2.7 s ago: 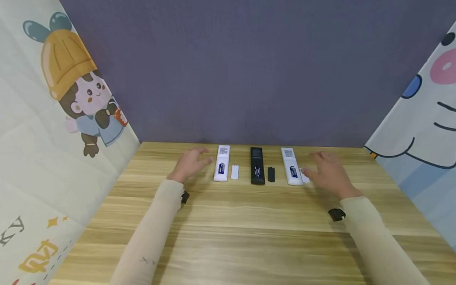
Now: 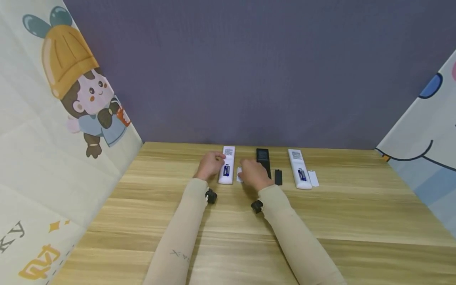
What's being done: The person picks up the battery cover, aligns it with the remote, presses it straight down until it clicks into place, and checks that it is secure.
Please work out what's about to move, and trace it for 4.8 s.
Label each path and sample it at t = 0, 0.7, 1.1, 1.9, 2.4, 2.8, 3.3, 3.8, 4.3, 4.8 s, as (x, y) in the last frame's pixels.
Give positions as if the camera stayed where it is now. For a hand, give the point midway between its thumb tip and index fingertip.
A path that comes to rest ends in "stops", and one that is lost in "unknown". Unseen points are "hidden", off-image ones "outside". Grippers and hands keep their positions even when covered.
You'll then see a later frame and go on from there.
white battery cover: (239, 174) (238, 173) (238, 173) (238, 172) (238, 172) (237, 173) (240, 171) (241, 165) (240, 161) (237, 158)
right hand: (241, 169) (240, 174) (240, 172) (240, 172) (240, 171) (239, 170) (241, 165) (243, 160) (243, 154) (241, 151)

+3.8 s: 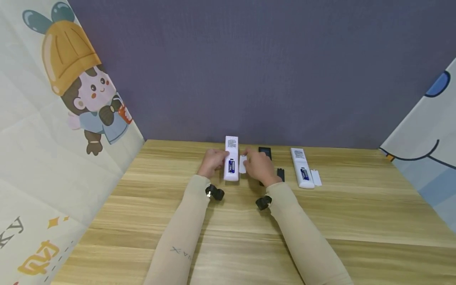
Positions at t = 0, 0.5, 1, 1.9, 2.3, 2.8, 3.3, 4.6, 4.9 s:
white battery cover: (243, 164) (242, 160) (239, 157) (235, 160) (232, 161) (229, 164) stops
right hand: (245, 159) (245, 152) (243, 150) (239, 152) (236, 154) (233, 157) (231, 159) (231, 163) (231, 163)

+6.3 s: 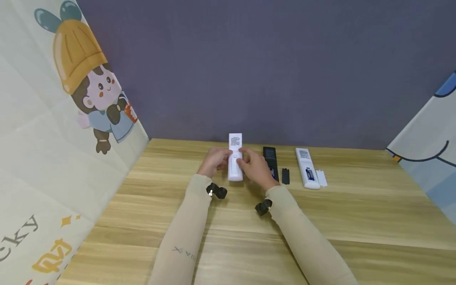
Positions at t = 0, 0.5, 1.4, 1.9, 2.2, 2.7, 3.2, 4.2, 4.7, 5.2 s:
white remote control: (235, 157) (236, 157) (237, 157) (237, 158) (237, 158) (237, 158) (238, 158) (238, 160) (238, 160) (233, 170)
white battery cover: (235, 165) (235, 165) (236, 165) (236, 166) (236, 166) (237, 166) (237, 167) (237, 168) (237, 168) (231, 178)
left hand: (234, 153) (235, 151) (235, 154) (235, 154) (235, 154) (236, 155) (236, 155) (236, 156) (236, 156) (231, 166)
right hand: (240, 154) (241, 154) (241, 155) (241, 155) (242, 156) (242, 156) (242, 157) (242, 158) (242, 159) (237, 168)

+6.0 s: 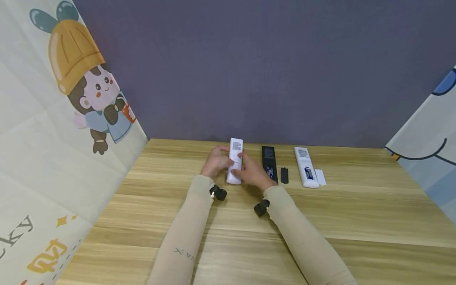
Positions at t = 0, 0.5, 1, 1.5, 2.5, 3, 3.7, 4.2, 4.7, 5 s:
right hand: (237, 163) (237, 163) (237, 164) (237, 164) (236, 165) (235, 165) (236, 167) (246, 159) (268, 151) (276, 151)

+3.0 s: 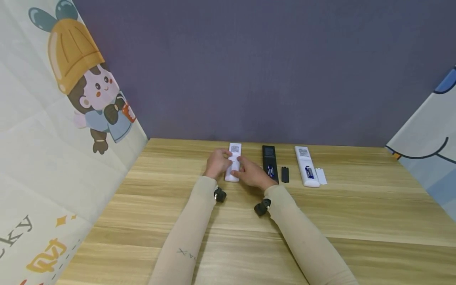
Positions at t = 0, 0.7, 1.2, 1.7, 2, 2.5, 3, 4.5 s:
left hand: (232, 160) (233, 161) (234, 160) (234, 157) (241, 155) (256, 156) (267, 163) (272, 161)
right hand: (236, 165) (236, 166) (246, 159) (269, 150) (276, 150) (282, 153) (286, 159) (285, 168)

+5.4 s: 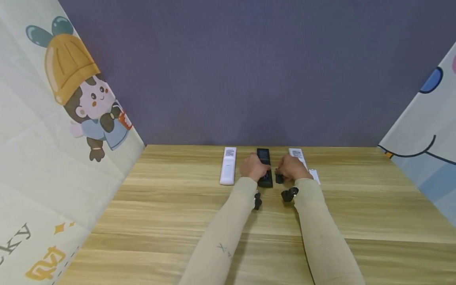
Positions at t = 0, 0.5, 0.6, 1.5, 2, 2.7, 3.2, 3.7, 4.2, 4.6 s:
black battery cover: (279, 177) (278, 177) (278, 177) (278, 178) (278, 178) (279, 171) (281, 165) (280, 165) (277, 164) (276, 161)
right hand: (280, 173) (280, 173) (281, 173) (280, 174) (279, 172) (279, 164) (282, 158) (281, 157) (277, 155) (278, 151)

